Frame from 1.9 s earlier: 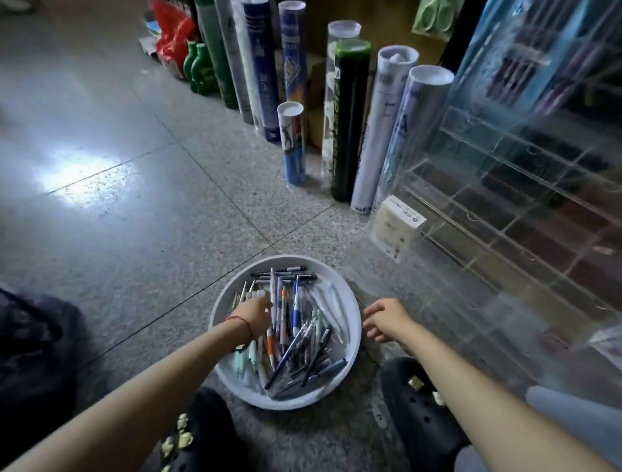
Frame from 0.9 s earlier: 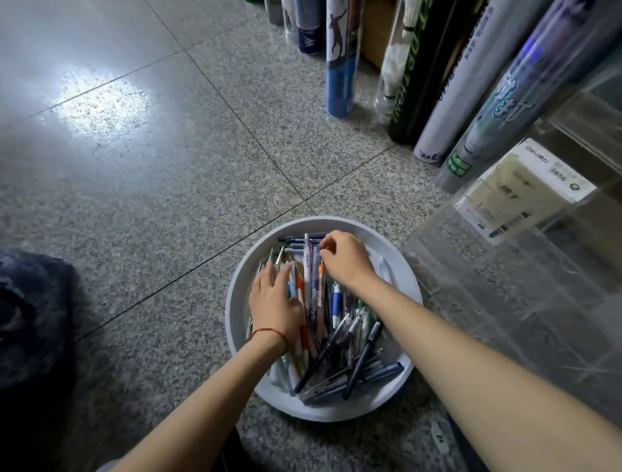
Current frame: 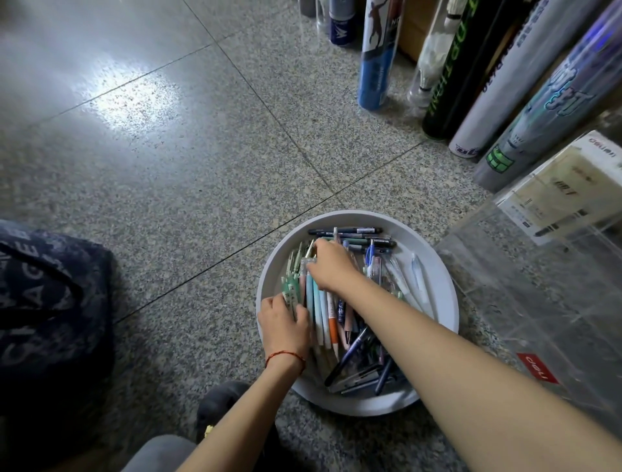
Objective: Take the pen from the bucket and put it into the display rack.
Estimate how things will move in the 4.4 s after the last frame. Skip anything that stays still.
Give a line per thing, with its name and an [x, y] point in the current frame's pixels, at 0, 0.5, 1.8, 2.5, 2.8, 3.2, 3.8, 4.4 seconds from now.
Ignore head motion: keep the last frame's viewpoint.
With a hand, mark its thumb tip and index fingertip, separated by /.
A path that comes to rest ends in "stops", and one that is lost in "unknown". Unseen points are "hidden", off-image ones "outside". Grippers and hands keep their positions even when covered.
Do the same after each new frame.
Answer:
light blue and white pen: [317, 308] hidden [521, 271] hidden hidden hidden hidden hidden
light blue and white pen: [324, 309] hidden [460, 242] hidden hidden hidden hidden hidden
pink and white pen: [309, 299] hidden [479, 247] hidden hidden hidden hidden hidden
left hand: [295, 305]/[287, 305] [293, 307]/[292, 312] [488, 214]/[521, 222] unknown
right hand: [310, 264]/[314, 256] [299, 258]/[313, 243] [474, 99]/[493, 151] unknown

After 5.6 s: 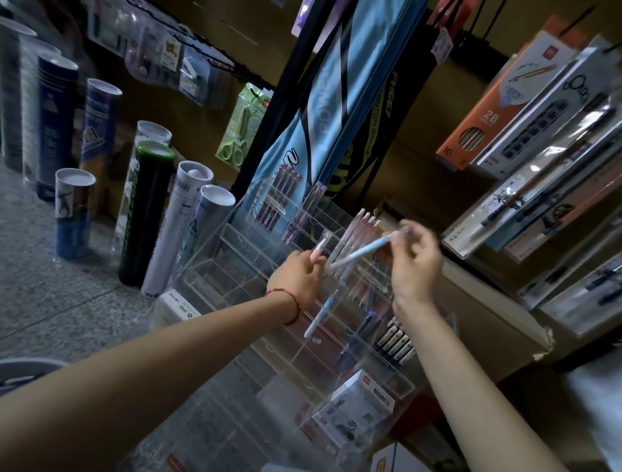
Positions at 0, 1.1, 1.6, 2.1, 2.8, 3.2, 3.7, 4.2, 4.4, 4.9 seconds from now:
light blue and white pen: [364, 250] [320, 312] stops
pink and white pen: [316, 254] [311, 264] [322, 251] [329, 277] [307, 305] [310, 309] stops
left hand: [323, 253]/[324, 264] [318, 268]/[321, 262] [322, 256]/[321, 263] [290, 281]/[317, 253] [288, 284]/[315, 256] [275, 288]/[305, 257] [293, 291]/[325, 258] [294, 297]/[325, 260] [291, 293]/[328, 259] [61, 322]/[90, 298]
right hand: [395, 231]/[399, 219] [328, 289]/[329, 274] [329, 238]/[331, 225] [346, 260]/[340, 246] [321, 292]/[324, 265] [319, 291]/[320, 263] [313, 284]/[318, 274] [319, 291]/[320, 280] [329, 281]/[334, 243] [130, 375]/[132, 367]

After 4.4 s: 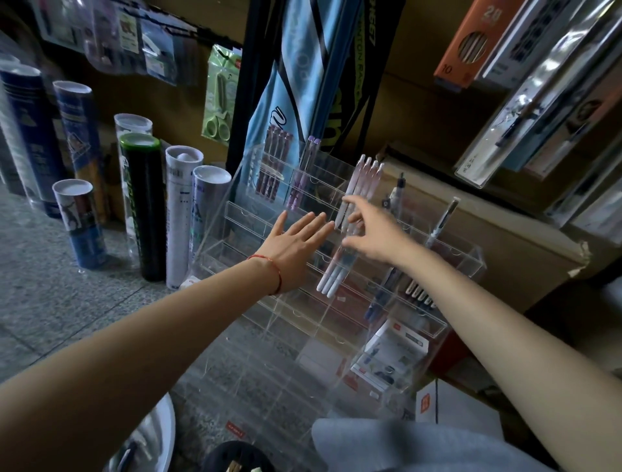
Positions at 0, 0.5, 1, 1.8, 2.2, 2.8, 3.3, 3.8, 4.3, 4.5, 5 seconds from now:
black patterned pen with pale cap: hidden hidden hidden hidden hidden hidden outside [24, 325] [279, 195] [312, 188] [333, 185]
black patterned pen with pale cap: hidden hidden hidden hidden hidden hidden outside [28, 283] [268, 194] [302, 185] [305, 175]
black patterned pen with pale cap: hidden hidden hidden hidden hidden hidden outside [37, 285] [255, 202] [286, 195] [298, 186]
left hand: [305, 257]/[335, 215] [92, 324]/[114, 298] outside outside outside outside outside [74, 286]/[76, 293] [264, 222]/[276, 227] [292, 212]/[302, 218] [301, 202]/[305, 208]
right hand: [341, 237]/[338, 198] [167, 360]/[169, 353] [154, 417]/[147, 423] outside outside outside outside [72, 261]/[68, 261] [276, 186]/[279, 180] [309, 182]/[303, 173] [344, 165]/[342, 154]

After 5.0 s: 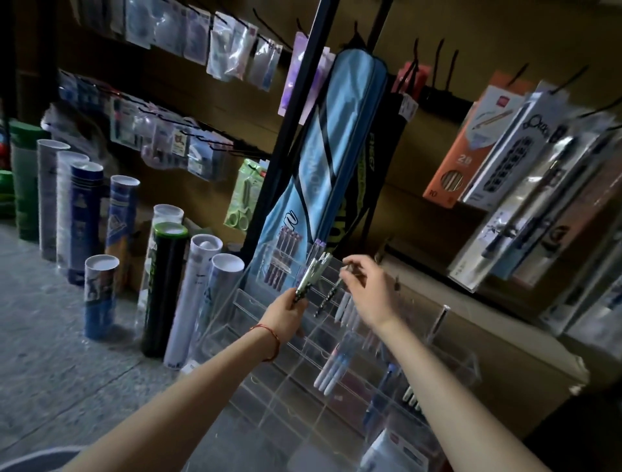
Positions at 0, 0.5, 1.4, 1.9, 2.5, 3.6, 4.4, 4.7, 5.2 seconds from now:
black patterned pen with pale cap: [331, 293] [309, 312] [293, 333] stops
black patterned pen with pale cap: [308, 279] [297, 281] [294, 275] [302, 281] [304, 319] [287, 338] stops
black patterned pen with pale cap: [302, 283] [293, 284] [291, 281] [295, 292] [286, 292] [297, 273] [307, 313] stops
left hand: [304, 299]/[307, 304] [291, 298]/[294, 304] [292, 295]/[298, 297] [296, 292]/[296, 294] [284, 296]/[285, 286] [291, 279]/[296, 281] [276, 321]/[287, 275] [271, 321]/[292, 286] [268, 322]/[294, 289]
right hand: [343, 270]/[342, 259] [315, 289]/[314, 280] [311, 257]/[306, 257] [317, 251]/[316, 251] [306, 295]/[307, 289] [299, 254]/[300, 248] [306, 280]/[304, 280] [304, 281]/[306, 282] [310, 283]/[309, 285]

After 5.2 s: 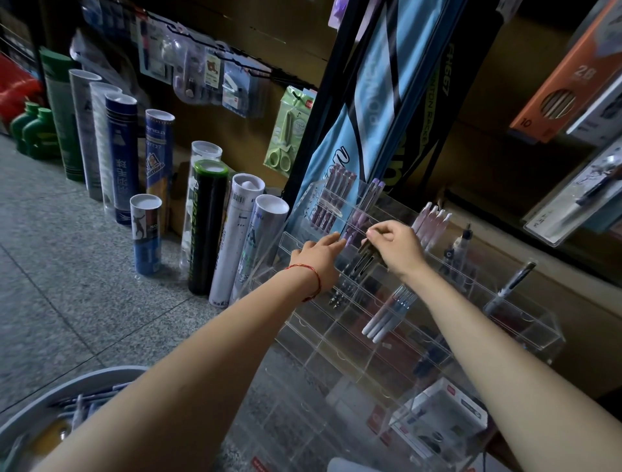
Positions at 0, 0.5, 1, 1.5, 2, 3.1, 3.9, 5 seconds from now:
black patterned pen with pale cap: [360, 265] [355, 277] [349, 292] [354, 283] stops
mint green pen: hidden hidden hidden hidden outside hidden outside [36, 401]
mint green pen: hidden hidden hidden hidden [12, 471] [12, 471] [28, 453] [96, 370]
mint green pen: hidden hidden hidden hidden outside outside outside [75, 390]
left hand: [321, 268]/[347, 235] [319, 270]/[346, 236] [322, 271]/[348, 234] [246, 249]/[262, 230] [17, 410]/[13, 412] outside outside [87, 377]/[87, 374]
right hand: [366, 229]/[365, 232] [354, 253]/[351, 244] [349, 259]/[350, 247] [301, 241]/[291, 225] [161, 431]/[155, 430] outside [5, 456]/[7, 465] [92, 330]/[91, 344]

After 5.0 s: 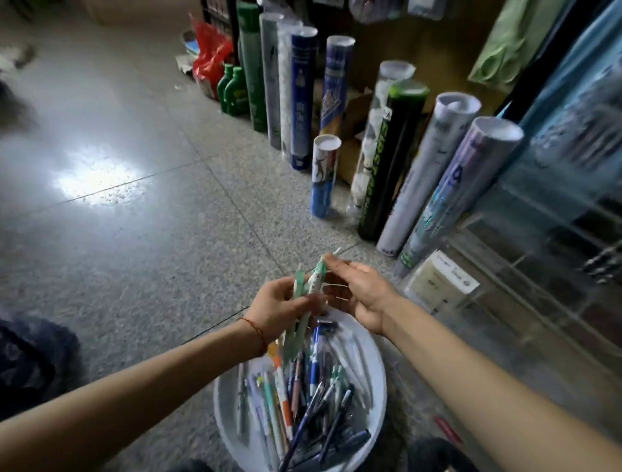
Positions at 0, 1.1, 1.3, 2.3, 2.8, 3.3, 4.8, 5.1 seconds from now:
mint green pen: [294, 311] outside outside outside stops
mint green pen: [316, 292] outside [620, 136] [615, 138] outside outside [615, 186] [615, 186]
mint green pen: [307, 307] [614, 158] [598, 142] [551, 172] [572, 145] [570, 152] outside [618, 147]
left hand: [321, 299]/[322, 297] [620, 153]/outside [604, 146]/outside outside [607, 135]/[604, 142] [588, 143]/[602, 120] [552, 186]/[585, 100] [562, 176]/[602, 91]
right hand: [320, 257]/[322, 269] outside outside outside outside outside outside outside

